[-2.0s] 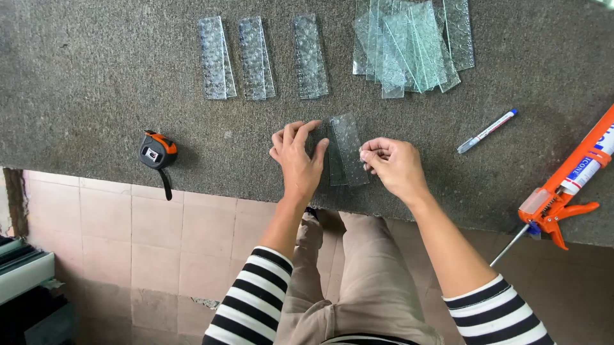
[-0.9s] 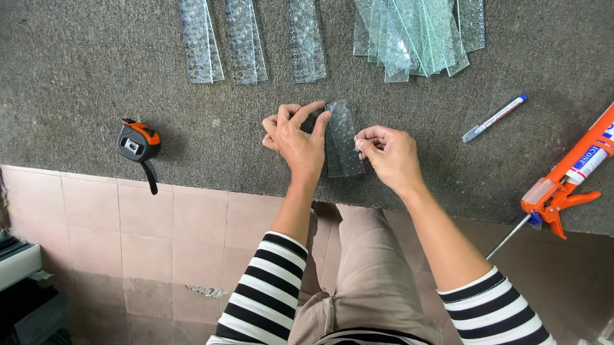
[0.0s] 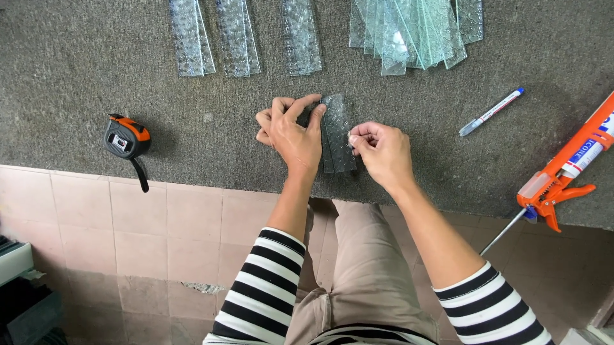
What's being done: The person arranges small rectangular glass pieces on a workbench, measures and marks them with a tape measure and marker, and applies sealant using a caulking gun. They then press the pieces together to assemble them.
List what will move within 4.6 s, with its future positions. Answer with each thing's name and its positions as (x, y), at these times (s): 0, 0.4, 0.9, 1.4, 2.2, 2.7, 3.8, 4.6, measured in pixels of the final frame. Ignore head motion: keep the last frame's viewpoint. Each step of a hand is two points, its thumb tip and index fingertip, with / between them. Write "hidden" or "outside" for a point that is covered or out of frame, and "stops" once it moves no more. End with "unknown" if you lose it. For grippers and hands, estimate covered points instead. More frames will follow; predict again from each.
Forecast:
right hand: (354, 139)/(349, 136) (353, 139)/(349, 136) (354, 139)/(350, 136) (353, 146)/(353, 127) (346, 157)/(344, 134) stops

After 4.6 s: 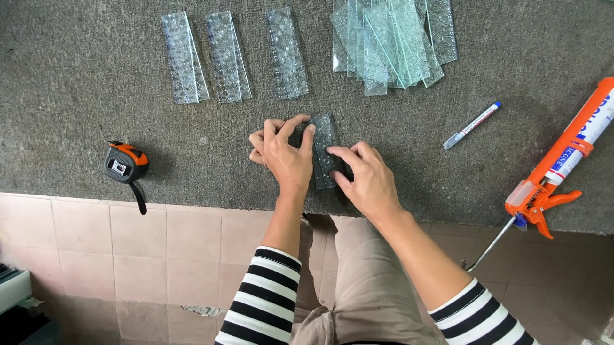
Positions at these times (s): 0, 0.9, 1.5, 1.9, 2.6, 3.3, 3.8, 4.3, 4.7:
pair of overlapping patterned glass strips: (325, 151) (325, 154) (325, 154) (324, 157) (346, 198) (344, 196) (318, 159) (151, 89) (135, 67)
left hand: (311, 128)/(306, 121) (303, 129)/(302, 121) (293, 136)/(300, 126) (288, 143)/(305, 125) (298, 194)/(318, 183) (337, 215)/(338, 206) (308, 176)/(310, 171) (132, 97)/(137, 101) (115, 70)/(121, 72)
right hand: (334, 175)/(332, 153) (350, 185)/(349, 161) (340, 223)/(335, 211) (330, 235)/(322, 229) (345, 232)/(342, 228) (351, 232)/(345, 219) (329, 214)/(318, 197) (327, 229)/(322, 219) (329, 246)/(328, 233)

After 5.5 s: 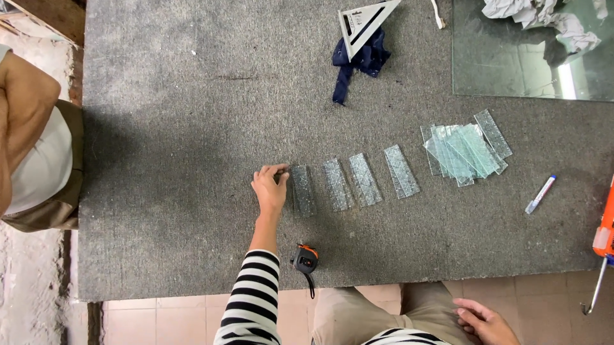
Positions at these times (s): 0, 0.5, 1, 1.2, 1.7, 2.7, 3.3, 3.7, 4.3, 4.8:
narrow patterned glass strip: (479, 149) (479, 149) (479, 149) (479, 149) (479, 149) (479, 149) (475, 150) (500, 162) outside (514, 228)
left hand: (285, 173)/(286, 167) (285, 170)/(289, 165) (286, 169)/(286, 164) (287, 170)/(287, 165) (283, 175)/(285, 164) (381, 271)/(380, 259) unknown
right hand: (461, 311)/(453, 302) (450, 310)/(444, 303) (320, 228)/(317, 222) (317, 225)/(314, 218) (322, 232)/(317, 222) (471, 232)/(461, 229) (483, 156)/(487, 142) (505, 166)/(506, 168) outside (549, 191)/(539, 186)

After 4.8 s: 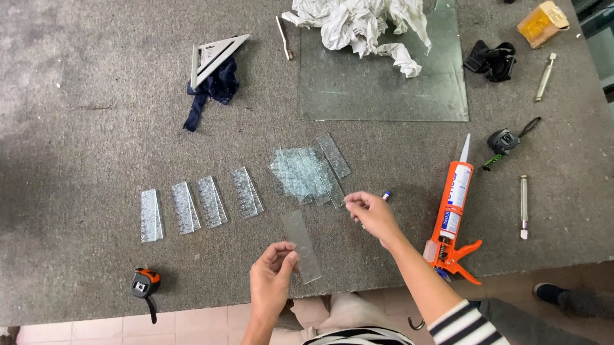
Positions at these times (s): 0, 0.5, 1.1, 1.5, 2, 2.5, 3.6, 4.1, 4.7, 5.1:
narrow patterned glass strip: (303, 246) (283, 266) (285, 245) (294, 233) (357, 185) (352, 191) stops
rectangular patterned glass strip: (334, 155) (327, 151) (351, 171) (362, 194) (409, 230) (331, 254) (269, 257) stops
orange and black tape measure: (145, 283) (145, 283) (145, 283) (145, 283) (145, 283) (145, 283) (151, 275) outside (225, 284) (221, 287)
white marker with blue end: (385, 197) (385, 197) (385, 197) (385, 197) (385, 197) (385, 197) (355, 288) (260, 336) (303, 274) (322, 257)
left hand: (295, 255)/(296, 250) (275, 274)/(277, 270) (277, 251)/(278, 248) (289, 239)/(291, 234) (352, 187)/(351, 185) (331, 256)/(331, 258) (167, 277)/(141, 267) outside (233, 285)/(235, 280) (231, 283)/(225, 283)
right hand: (349, 209)/(344, 204) (329, 162)/(338, 143) (352, 177)/(357, 170) (364, 200)/(366, 191) (413, 235)/(416, 227) (351, 269)/(352, 256) (347, 300)/(342, 302) outside (284, 290)/(292, 284) (319, 264)/(315, 265)

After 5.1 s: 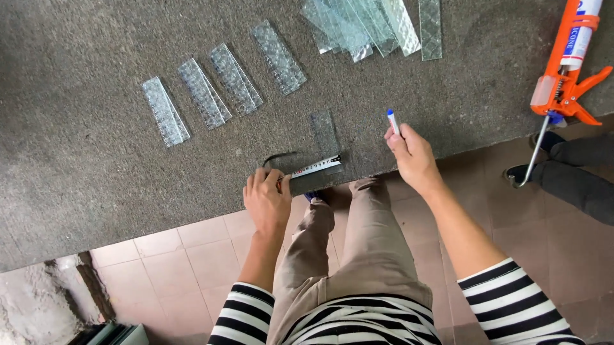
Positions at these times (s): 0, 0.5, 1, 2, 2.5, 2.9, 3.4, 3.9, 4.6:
orange and black tape measure: (276, 184) (273, 182) (273, 186) (271, 188) (272, 187) (272, 187) (272, 190) (253, 188) hidden
white marker with blue end: (395, 128) (391, 104) (377, 176) (364, 175) (363, 175) (362, 175) (361, 177) (418, 154) (354, 136)
left hand: (288, 178)/(280, 180) (285, 175)/(281, 175) (285, 183)/(281, 181) (285, 183)/(281, 181) (284, 183)/(281, 181) (284, 183)/(280, 181) (285, 184)/(281, 182) (263, 177)/(261, 176) unknown
right hand: (394, 137)/(388, 139) (386, 108)/(380, 107) (357, 169)/(378, 176) (349, 164)/(364, 175) (347, 164)/(362, 175) (346, 165)/(361, 175) (346, 165)/(361, 176) (408, 139)/(398, 152) (328, 140)/(348, 137)

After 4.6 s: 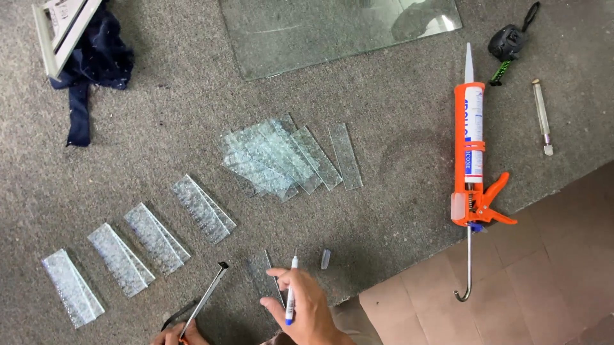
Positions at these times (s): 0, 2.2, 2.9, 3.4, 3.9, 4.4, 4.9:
orange and black tape measure: hidden hidden hidden (184, 344) (188, 338) (179, 344) (191, 327)
white marker with blue end: (292, 290) (390, 179) (373, 173) (393, 192) (389, 211) (406, 226) (403, 187)
right hand: (264, 299)/(285, 291) (376, 168)/(398, 179) (357, 162)/(378, 172) (395, 183)/(381, 194) (382, 204)/(376, 212) (396, 220)/(396, 225) (391, 179)/(398, 191)

